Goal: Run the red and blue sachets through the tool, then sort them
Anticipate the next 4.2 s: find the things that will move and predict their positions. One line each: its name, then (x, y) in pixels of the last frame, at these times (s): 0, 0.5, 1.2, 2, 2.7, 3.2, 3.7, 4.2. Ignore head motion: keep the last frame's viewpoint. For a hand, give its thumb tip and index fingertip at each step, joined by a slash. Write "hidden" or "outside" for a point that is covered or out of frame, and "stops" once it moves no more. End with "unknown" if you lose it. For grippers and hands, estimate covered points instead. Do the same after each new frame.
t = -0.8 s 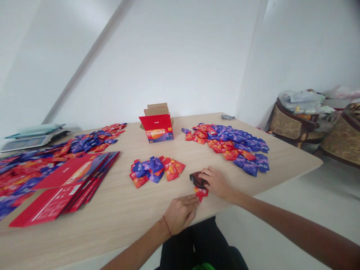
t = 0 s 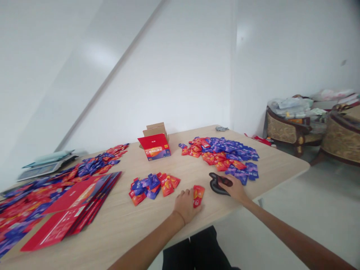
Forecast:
black handheld pressing tool: (219, 184) (222, 184) (222, 185) (220, 181) (219, 190) stops
red sachet: (198, 195) (190, 187) (171, 179) stops
blue sachet: (241, 178) (241, 178) (241, 178) (241, 178) (240, 177) (219, 180) (196, 184) (196, 199)
left hand: (200, 206)/(194, 192) (187, 199)/(186, 179) (160, 180)/(172, 169) (218, 157)/(220, 156) (239, 180)/(240, 172) unknown
right hand: (220, 183)/(220, 178) (222, 183)/(222, 178) (221, 183)/(223, 179) (220, 180)/(220, 177) (220, 192)/(218, 187) stops

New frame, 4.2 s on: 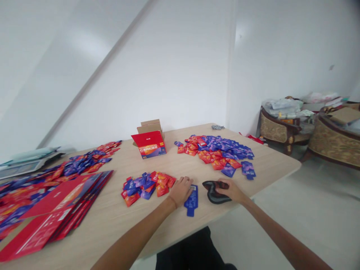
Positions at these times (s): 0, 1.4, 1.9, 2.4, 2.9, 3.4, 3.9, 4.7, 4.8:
black handheld pressing tool: (217, 192) (191, 181) (186, 195) (198, 173) (202, 174) (180, 205) (189, 183) (197, 182) (206, 178)
blue sachet: (192, 199) (189, 199) (189, 205) (189, 212) (188, 205) (183, 218) (187, 204) stops
left hand: (192, 190)/(194, 184) (187, 231)/(194, 222) (187, 230)/(194, 221) (191, 244)/(193, 240) (180, 217)/(182, 216) (179, 230)/(186, 225) (179, 231)/(185, 225) (179, 231)/(187, 225) (180, 227)/(187, 222)
right hand: (215, 190)/(215, 188) (193, 180)/(190, 177) (193, 197)/(187, 194) (198, 173)/(199, 168) (201, 173)/(202, 168) (185, 205)/(181, 199) (192, 184)/(188, 181) (202, 182)/(198, 179) (207, 179)/(205, 174)

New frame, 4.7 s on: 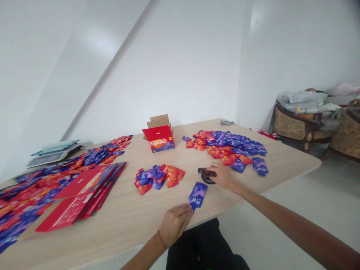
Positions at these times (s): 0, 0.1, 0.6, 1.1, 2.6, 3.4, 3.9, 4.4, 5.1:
black handheld pressing tool: (206, 175) (215, 172) (230, 177) (230, 177) (230, 177) (223, 173) (229, 180) stops
blue sachet: (197, 195) (197, 196) (201, 191) (200, 174) (189, 169) stops
blue sachet: (260, 167) (260, 167) (260, 167) (260, 167) (260, 167) (259, 158) (259, 152) (205, 171) (206, 192)
left hand: (189, 219)/(196, 214) (190, 215)/(197, 211) (203, 201)/(198, 185) (195, 178)/(205, 164) (210, 195)/(213, 184) unknown
right hand: (211, 176)/(207, 172) (216, 172)/(214, 168) (230, 177)/(228, 172) (230, 177)/(228, 171) (230, 177)/(229, 172) (230, 178)/(226, 173) (229, 181)/(227, 175) stops

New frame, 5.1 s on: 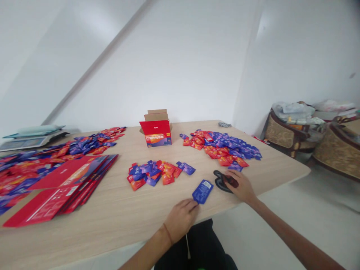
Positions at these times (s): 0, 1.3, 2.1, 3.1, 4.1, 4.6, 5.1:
black handheld pressing tool: (224, 181) (192, 198) (218, 169) (196, 198) (197, 190) (230, 172) (241, 180)
blue sachet: (202, 191) hidden (200, 201) (196, 208) (199, 203) (202, 196) (205, 192)
left hand: (197, 215)/(201, 209) (194, 219)/(201, 214) (197, 228)/(199, 225) (194, 220)/(199, 218) (193, 221)/(201, 216) (195, 218)/(201, 216) (204, 202)/(201, 190)
right hand: (227, 183)/(225, 174) (201, 199)/(192, 195) (218, 168)/(218, 164) (200, 198)/(193, 191) (204, 192)/(197, 188) (229, 169)/(229, 165) (242, 179)/(240, 174)

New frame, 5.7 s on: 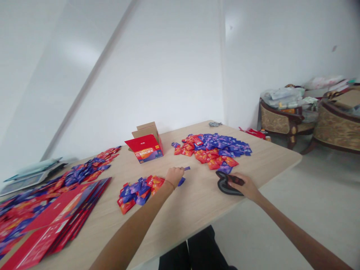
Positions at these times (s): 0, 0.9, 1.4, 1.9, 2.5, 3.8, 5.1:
black handheld pressing tool: (229, 184) (230, 189) (230, 190) (231, 190) (230, 189) (189, 183) (209, 182)
blue sachet: (225, 169) (226, 169) (223, 168) (192, 192) (191, 201) (190, 205) (190, 208)
left hand: (185, 177)/(183, 172) (226, 175)/(227, 171) (215, 170)/(219, 167) (190, 181)/(191, 178) (188, 210)/(193, 206) (184, 236)/(190, 228) (191, 238)/(193, 230)
right hand: (229, 183)/(227, 177) (231, 188)/(228, 184) (231, 188)/(228, 185) (230, 187)/(228, 185) (229, 187)/(228, 183) (193, 183)/(189, 180) (209, 181)/(210, 177)

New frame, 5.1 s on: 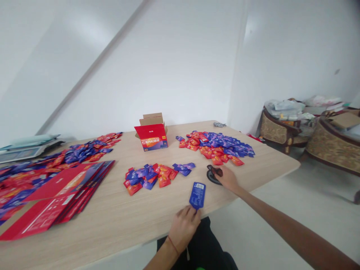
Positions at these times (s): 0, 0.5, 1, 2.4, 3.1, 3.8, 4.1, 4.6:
black handheld pressing tool: (214, 175) (215, 175) (208, 174) (197, 183) (224, 175) stops
blue sachet: (197, 195) (196, 201) (193, 200) (194, 198) (201, 197) (199, 166) (192, 167) (192, 168)
left hand: (198, 221)/(201, 214) (188, 213)/(189, 205) (189, 226)/(194, 219) (189, 224)/(195, 218) (202, 207)/(195, 191) (192, 170)/(194, 168) (188, 169)/(191, 167) (204, 219)/(210, 206)
right hand: (215, 174)/(216, 170) (216, 175)/(215, 168) (210, 175)/(208, 168) (203, 187)/(197, 183) (225, 173)/(225, 169) stops

